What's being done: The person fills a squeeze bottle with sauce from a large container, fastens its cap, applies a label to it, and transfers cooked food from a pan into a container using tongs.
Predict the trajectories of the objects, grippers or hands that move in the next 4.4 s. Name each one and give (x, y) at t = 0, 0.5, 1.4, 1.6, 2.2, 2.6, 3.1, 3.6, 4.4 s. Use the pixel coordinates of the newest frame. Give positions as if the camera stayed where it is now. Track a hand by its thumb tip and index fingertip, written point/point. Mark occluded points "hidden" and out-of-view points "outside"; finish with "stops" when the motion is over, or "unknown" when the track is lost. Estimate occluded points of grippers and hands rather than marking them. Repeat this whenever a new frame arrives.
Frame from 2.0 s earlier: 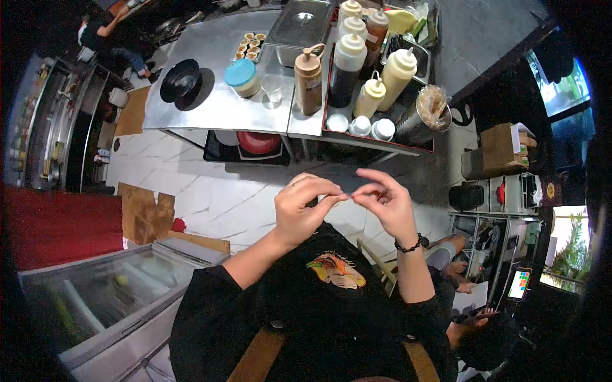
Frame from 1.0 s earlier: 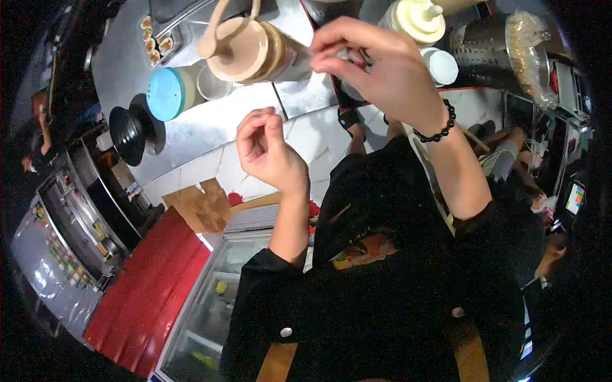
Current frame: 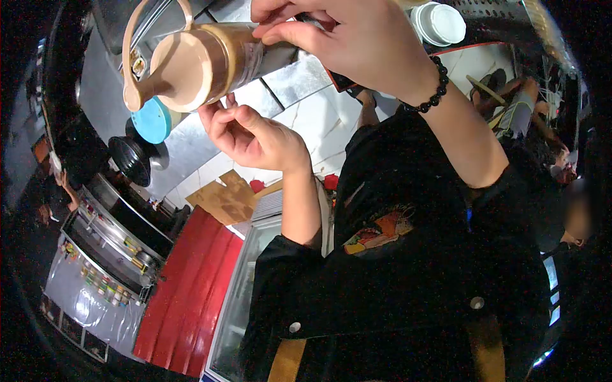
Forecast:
brown sauce squeeze bottle with tan cap: (215, 62) (214, 62) (220, 63) (222, 63) (222, 67) (230, 64) (220, 67) (216, 51) (219, 57)
left hand: (234, 106)/(237, 106) (237, 103)/(233, 108) (212, 96)/(207, 100) (210, 93)/(196, 93) (215, 84)/(183, 82) (207, 86)/(188, 78) (273, 33)/(152, 100) (260, 31)/(156, 66) (258, 30)/(183, 59)
right hand: (271, 29)/(270, 16) (275, 25)/(265, 9) (260, 24)/outside (254, 25)/(260, 4) (249, 23)/(259, 12) (280, 20)/(273, 14) (417, 141)/(427, 107) unknown

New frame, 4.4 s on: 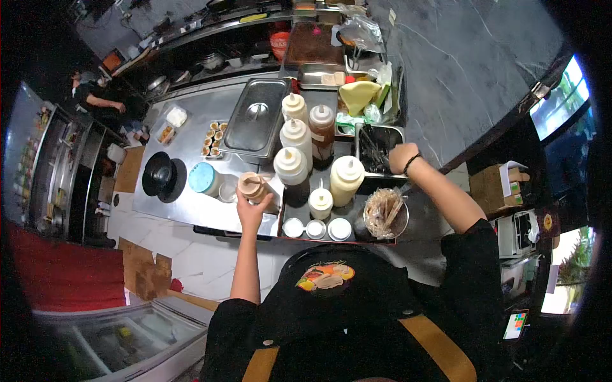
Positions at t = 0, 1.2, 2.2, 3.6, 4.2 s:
brown sauce squeeze bottle with tan cap: (255, 190) (307, 101) (327, 145) (322, 142) (322, 142)
large pale yellow squeeze bottle: (345, 180) (345, 180) (345, 180) (322, 175) (318, 174)
small pale yellow squeeze bottle: (320, 203) (320, 203) (320, 203) (300, 207) (299, 205)
left hand: (272, 193)/(247, 180) (337, 118)/(291, 76) (321, 153)/(314, 134) (304, 217)/(298, 189) (277, 242)/(256, 226)
right hand: (395, 157)/(396, 157) (358, 108)/(358, 76) (337, 154)/(333, 127) (323, 182)/(332, 141) (277, 259)/(273, 239)

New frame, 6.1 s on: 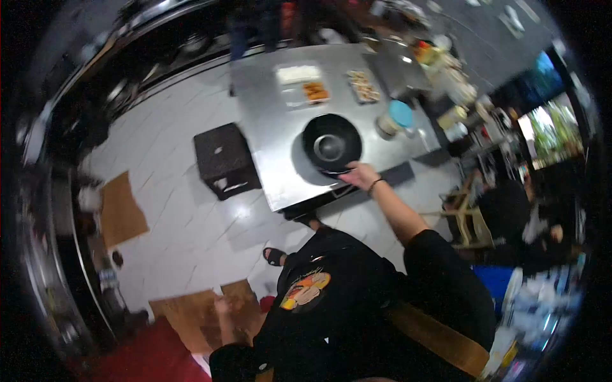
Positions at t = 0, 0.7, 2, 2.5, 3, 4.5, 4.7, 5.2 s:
black bowl: (331, 144) (304, 141) (307, 159) stops
left hand: (228, 289)/(233, 289) (308, 260)/(306, 264) (312, 179)/(295, 180) (296, 210)/(288, 210) (296, 310)/(297, 309) (140, 187)/(141, 186) (132, 165)/(133, 166) (156, 55)/(159, 53)
right hand: (349, 160)/(344, 166) (372, 254)/(365, 251) (405, 231)/(404, 228) (384, 194)/(381, 188) (346, 253)/(333, 253) (183, 128)/(186, 130) (191, 128)/(196, 130) (220, 107)/(222, 110)

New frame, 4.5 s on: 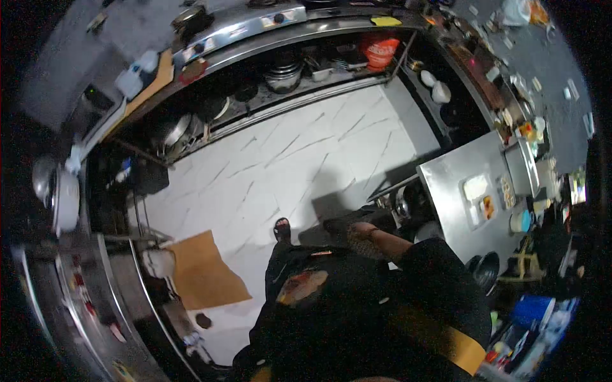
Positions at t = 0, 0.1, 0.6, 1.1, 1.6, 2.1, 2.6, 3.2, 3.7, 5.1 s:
metal tongs: hidden hidden hidden hidden hidden outside outside outside outside (505, 106)
bunch of fried breaded strips: hidden hidden outside outside outside outside outside outside outside (511, 108)
left hand: (283, 292)/(282, 288) (262, 264)/(259, 261) (261, 102)/(264, 99) (321, 84)/(321, 85) (395, 39)/(395, 41) (405, 32)/(401, 34) (402, 27)/(401, 28) (385, 29)/(385, 30) (380, 25)/(380, 25) (398, 64)/(398, 65)
right hand: (349, 230)/(347, 227) (353, 226)/(354, 224) (369, 189)/(369, 191) (405, 89)/(406, 90) (426, 23)/(426, 20) outside (454, 2)/(454, 1) outside outside (499, 103)/(503, 113)

